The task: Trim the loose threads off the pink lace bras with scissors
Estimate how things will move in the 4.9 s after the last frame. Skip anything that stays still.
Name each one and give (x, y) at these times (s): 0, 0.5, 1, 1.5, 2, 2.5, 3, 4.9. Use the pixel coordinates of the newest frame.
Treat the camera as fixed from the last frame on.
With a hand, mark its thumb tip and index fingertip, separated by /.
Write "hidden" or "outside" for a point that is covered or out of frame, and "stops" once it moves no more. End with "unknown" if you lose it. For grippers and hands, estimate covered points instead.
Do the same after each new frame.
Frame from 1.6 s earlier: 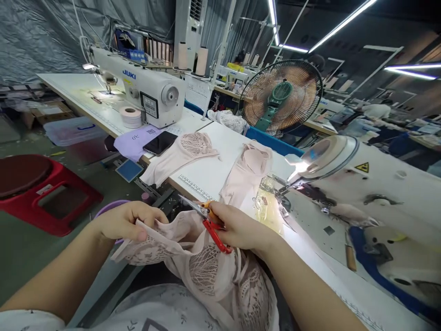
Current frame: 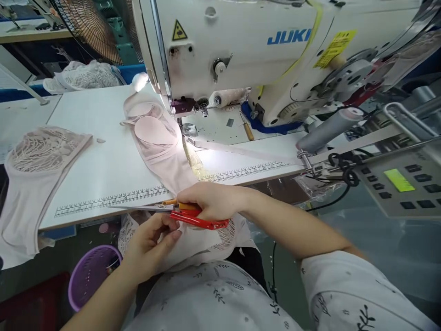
red and orange handled scissors: (178, 211) (175, 202) (171, 189) (166, 202) (206, 191) (206, 247) (208, 244) (309, 230)
pink lace bra piece: (189, 245) (184, 237) (184, 233) (184, 236) (176, 237) (177, 247) (179, 249) (209, 254)
left hand: (178, 231)/(175, 233) (179, 220)/(173, 223) (178, 212)/(170, 217) (179, 212)/(179, 207) (171, 212)/(170, 222) (176, 222)/(172, 230) (174, 224)/(174, 234) (184, 254)/(188, 255)
right hand: (189, 221)/(197, 211) (186, 209)/(194, 199) (180, 200)/(187, 193) (181, 207)/(185, 199) (197, 216)/(198, 207) (199, 263)/(216, 254) (196, 256)/(216, 251) (276, 226)/(282, 224)

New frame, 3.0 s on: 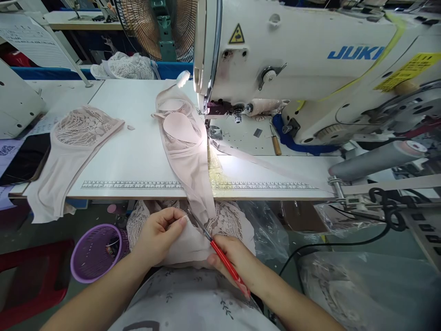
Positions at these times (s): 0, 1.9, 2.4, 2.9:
red and orange handled scissors: (216, 248) (334, 263) (296, 254) (275, 180)
pink lace bra piece: (187, 246) (216, 258) (197, 253) (153, 155)
left hand: (188, 219)/(185, 230) (192, 251)/(195, 254) (168, 239)/(168, 251) (138, 179)/(151, 174)
right hand: (203, 257)/(222, 257) (294, 249)/(301, 248) (268, 250)/(270, 246) (271, 172)/(265, 178)

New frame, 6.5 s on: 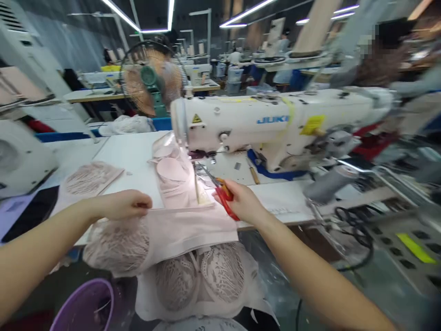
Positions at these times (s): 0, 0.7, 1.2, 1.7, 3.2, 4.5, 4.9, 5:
red and orange handled scissors: (222, 193) (183, 222) (195, 232) (200, 247) hidden hidden hidden hidden
pink lace bra piece: (153, 236) (160, 244) (160, 257) (170, 268) (82, 212) stops
pink lace bra piece: (175, 182) (175, 182) (175, 182) (175, 182) hidden (179, 262) (172, 268) (172, 268)
left hand: (147, 212)/(143, 219) (129, 226)/(136, 226) (122, 240)/(122, 242) (132, 247)/(129, 247) (143, 280)/(130, 251) (148, 271)/(162, 249) (145, 325)/(162, 293) (149, 319)/(161, 283)
right hand: (216, 197)/(222, 198) (176, 228)/(180, 223) (178, 242)/(192, 239) (182, 259)/(197, 255) unknown

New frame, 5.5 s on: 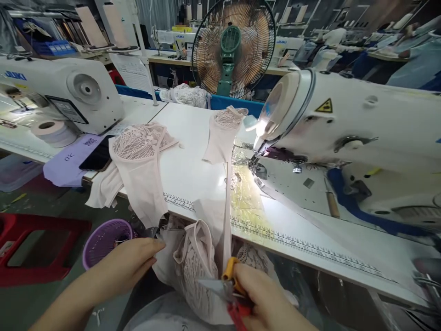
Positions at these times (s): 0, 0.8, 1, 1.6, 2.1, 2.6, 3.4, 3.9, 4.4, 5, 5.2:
red and orange handled scissors: (229, 291) (246, 266) (230, 253) (226, 243) (223, 246) (263, 321) (243, 310) (265, 306) outside (237, 305) (242, 307)
pink lace bra piece: (196, 267) (175, 293) (201, 280) (227, 292) (226, 292) (220, 292) (214, 294) (234, 329) (224, 297) (221, 318) (214, 308)
left hand: (157, 261)/(173, 251) (147, 268)/(133, 281) (167, 257)/(173, 251) (212, 260)/(203, 262) (215, 258)/(214, 252) (213, 255)/(205, 259) (217, 258)/(207, 266) (234, 306)/(235, 294) (189, 269)/(189, 271) (219, 302)/(212, 306) (206, 294)/(196, 293)
right hand: (225, 302)/(239, 300) (241, 265)/(251, 269) (237, 263)/(249, 262) (226, 259)/(242, 255) (227, 258)/(242, 254) outside/(266, 323) (225, 315)/(249, 325) (236, 316)/(246, 305) (308, 314)/(314, 317) (232, 315)/(252, 322) (230, 311)/(251, 315)

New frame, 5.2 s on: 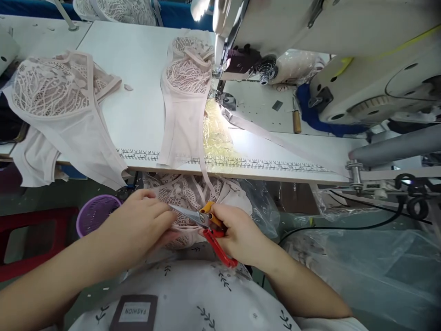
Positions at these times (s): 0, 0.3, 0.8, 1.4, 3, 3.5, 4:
red and orange handled scissors: (209, 227) (220, 229) (259, 220) (255, 193) (250, 233) (228, 268) (282, 203)
pink lace bra piece: (185, 236) (173, 230) (208, 236) (216, 234) (196, 232) (160, 251) (142, 232)
left hand: (176, 229)/(169, 231) (138, 216)/(147, 215) (198, 209)/(208, 175) (219, 205)/(216, 211) (202, 197)/(194, 206) (99, 223)/(115, 227) (82, 161)/(90, 157)
right hand: (200, 233)/(216, 230) (213, 233)/(229, 232) (233, 221)/(243, 222) (221, 202)/(236, 198) (226, 251)/(237, 236) (221, 279)/(231, 290) (274, 207)/(287, 212)

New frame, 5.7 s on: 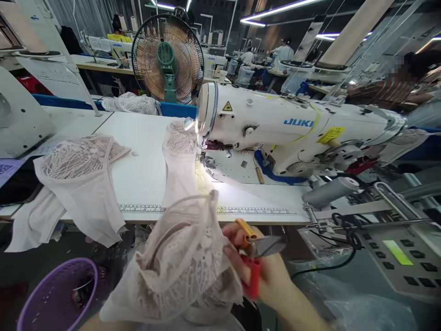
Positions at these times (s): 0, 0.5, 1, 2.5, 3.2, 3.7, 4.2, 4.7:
red and orange handled scissors: (253, 253) (205, 277) (224, 272) (204, 237) (260, 272) (220, 289) (229, 286) (240, 286)
pink lace bra piece: (179, 262) (174, 271) (181, 296) (210, 271) (198, 268) (199, 274) (204, 277) (225, 288)
right hand: (231, 252)/(237, 252) (207, 288)/(213, 277) (225, 277)/(230, 271) (207, 249)/(218, 239) (238, 273)/(243, 264) (207, 311)/(225, 303) (209, 289)/(229, 292) (224, 286)/(240, 290)

